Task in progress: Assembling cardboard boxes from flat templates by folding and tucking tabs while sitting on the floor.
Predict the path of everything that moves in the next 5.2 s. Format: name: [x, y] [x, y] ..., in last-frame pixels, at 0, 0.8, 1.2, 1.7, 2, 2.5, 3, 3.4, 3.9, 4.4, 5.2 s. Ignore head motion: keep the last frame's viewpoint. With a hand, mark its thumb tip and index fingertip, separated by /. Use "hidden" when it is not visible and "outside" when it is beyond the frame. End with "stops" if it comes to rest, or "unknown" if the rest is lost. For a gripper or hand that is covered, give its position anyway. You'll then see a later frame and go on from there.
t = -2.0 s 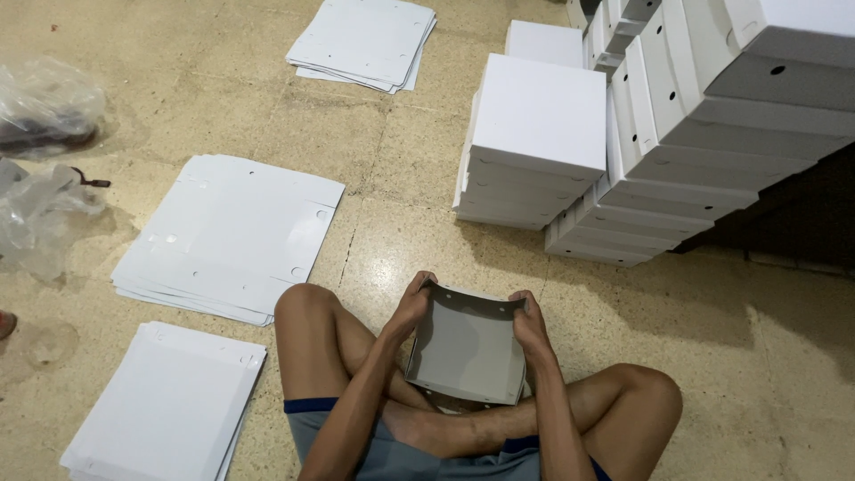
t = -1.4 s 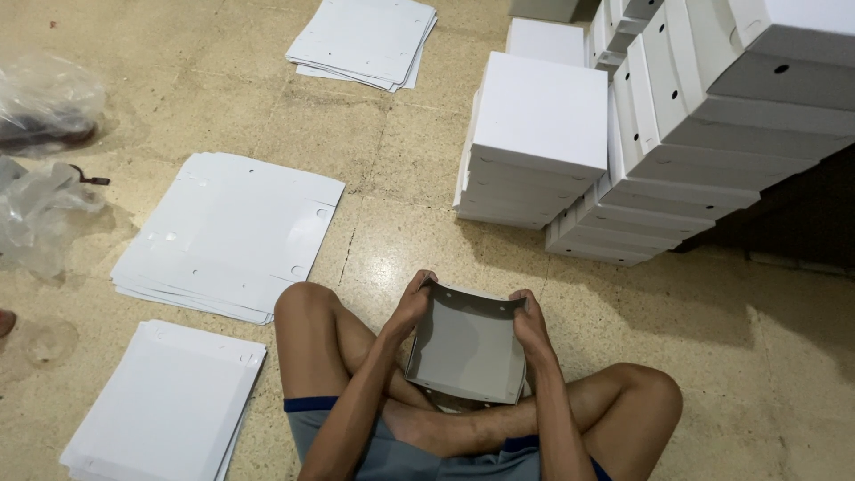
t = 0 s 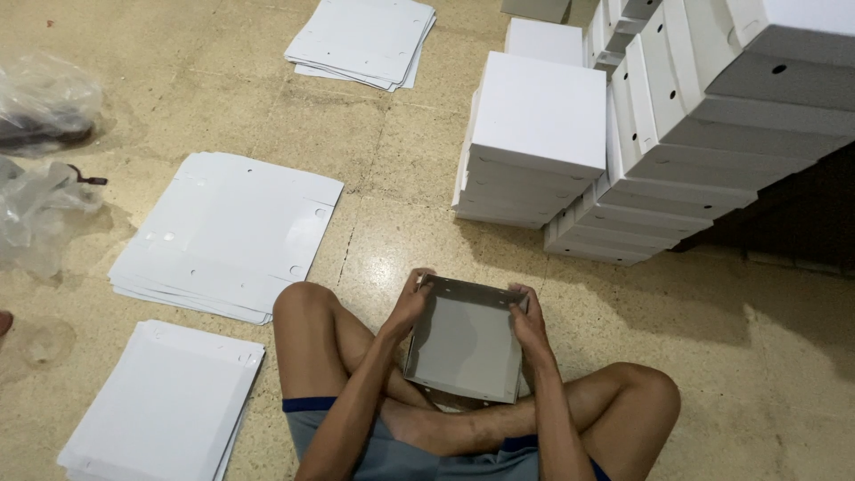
open grey cardboard box base: [466, 339] [466, 334] [465, 327] [468, 324] [469, 324] [462, 330] [445, 318] stops
left hand: [432, 285]/[432, 271] [410, 345]/[408, 350] [412, 335]/[410, 337] [410, 343]/[407, 344] [410, 347]/[407, 345] [342, 370]/[333, 346] outside outside outside outside outside
right hand: [510, 307]/[510, 288] [511, 364]/[513, 377] [516, 363]/[512, 367] [512, 368]/[515, 371] [512, 368]/[516, 370] [505, 340]/[527, 347] [401, 314]/[423, 294] [252, 350]/[246, 327] [210, 386]/[223, 337] [226, 388]/[243, 335] [234, 383]/[241, 339]

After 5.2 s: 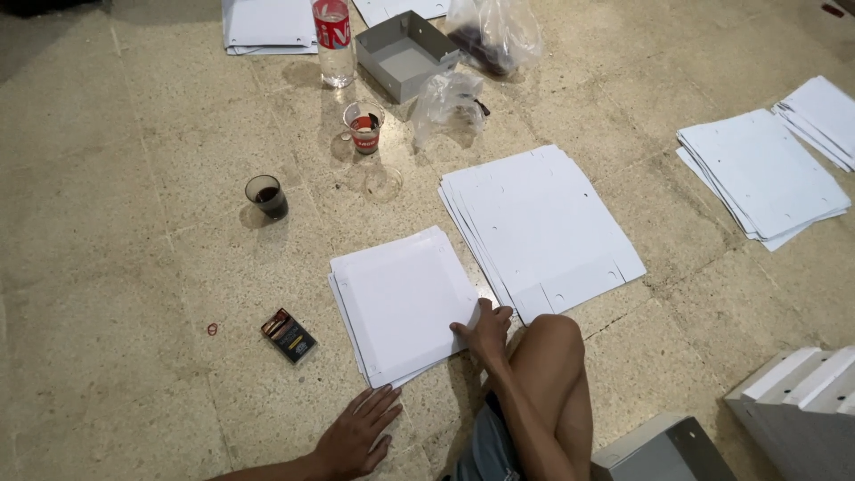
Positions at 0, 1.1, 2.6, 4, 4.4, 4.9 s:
white and grey cardboard lid template: [406, 305] [404, 302] [401, 302] [300, 291] [355, 366] [453, 415]
left hand: [389, 439]/[400, 407] [470, 353]/[458, 310] [464, 324]/[459, 327] [243, 275]/[254, 280] [307, 328]/[328, 312] [390, 385]/[424, 374]
right hand: [453, 326]/[480, 300] [480, 308]/[479, 304] [469, 326]/[472, 304] [465, 325]/[485, 305] [595, 448]/[631, 445] outside

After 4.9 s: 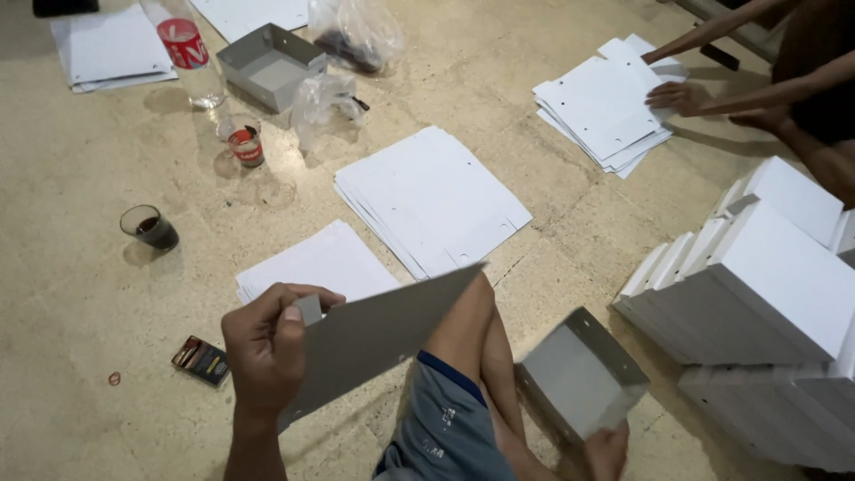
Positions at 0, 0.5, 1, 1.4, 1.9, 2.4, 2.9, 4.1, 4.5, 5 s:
open grey cardboard box base: [581, 377] [569, 319] [563, 307] [569, 302] [590, 294] [575, 306] [603, 300] [644, 308] stops
white and grey cardboard lid template: [367, 341] [399, 376] [464, 423] [495, 427] [563, 414] [632, 428] [613, 422] [626, 428] [618, 413] [613, 404]
left hand: [300, 321]/[331, 307] [341, 337]/[370, 338] [402, 340]/[433, 354] [443, 326]/[454, 347] [528, 301]/[528, 320] [535, 345]/[542, 336] [537, 338]/[550, 322] [596, 432]/[602, 414] [584, 442]/[593, 414] [583, 418]/[586, 409]
right hand: [606, 431]/[623, 419] [592, 367]/[606, 353] [585, 353]/[599, 340] [591, 352]/[602, 353] [632, 445]/[624, 427] [685, 448]/[698, 464] [665, 466]/[678, 476] outside outside [625, 478]/outside

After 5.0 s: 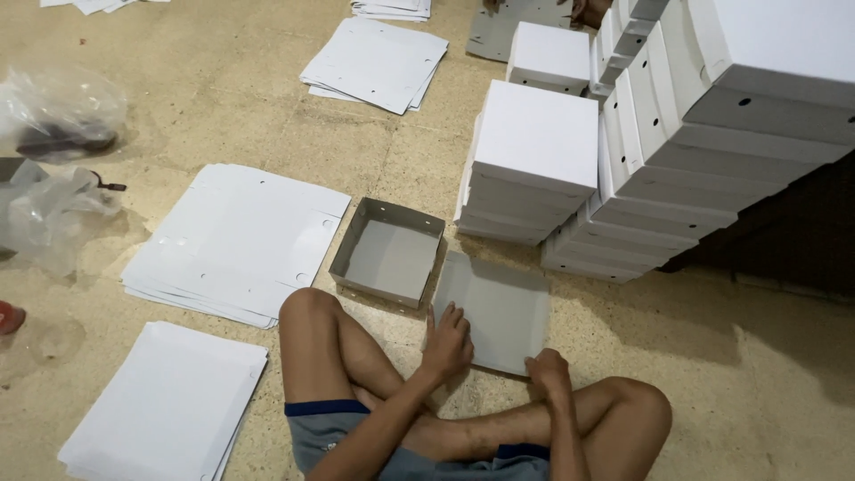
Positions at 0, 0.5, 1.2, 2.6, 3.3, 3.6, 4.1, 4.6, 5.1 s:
white and grey cardboard lid template: [489, 311] [481, 301] [473, 295] [464, 291] stops
left hand: [469, 342]/[467, 332] [510, 371]/[503, 365] [504, 354]/[497, 360] [492, 350]/[495, 348] stops
right hand: [530, 362]/[534, 366] [515, 360]/[519, 373] [513, 355]/[502, 359] [500, 347]/[494, 353] [499, 350]/[492, 356] [500, 350]/[492, 353] [501, 350]/[493, 350] [500, 350]/[493, 353] [497, 351]/[490, 359]

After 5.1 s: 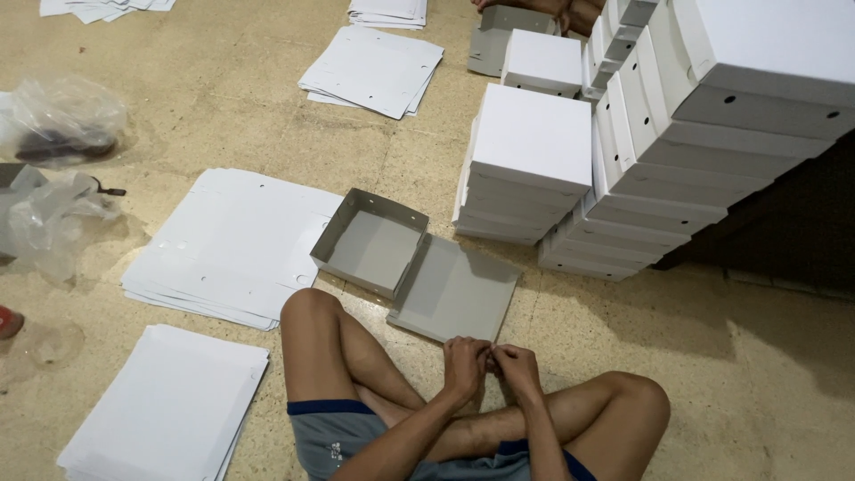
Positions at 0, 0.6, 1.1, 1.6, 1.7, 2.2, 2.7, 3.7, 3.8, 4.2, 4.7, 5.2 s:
white and grey cardboard lid template: [456, 293] [456, 301] [454, 304] [451, 309] [451, 309] [454, 309] [454, 310] [452, 317] [451, 318] [456, 327] stops
left hand: [484, 353]/[494, 352] [490, 361]/[493, 362] [488, 360]/[492, 356] [489, 358]/[490, 355] [488, 357]/[490, 355] [484, 359]/[489, 359] [479, 356]/[481, 357] [477, 359]/[477, 361] [478, 358]/[478, 362] [481, 362]/[483, 368] [505, 311]/[503, 312] [520, 302]/[519, 305]
right hand: [493, 349]/[486, 357] [500, 357]/[495, 366] [499, 353]/[496, 367] [495, 360]/[497, 368] [495, 361]/[496, 367] [494, 363]/[499, 379] [491, 365]/[499, 383] [483, 376]/[499, 382] [484, 375]/[499, 382] [498, 345]/[507, 358] [520, 320]/[522, 322] [521, 321]/[516, 324]

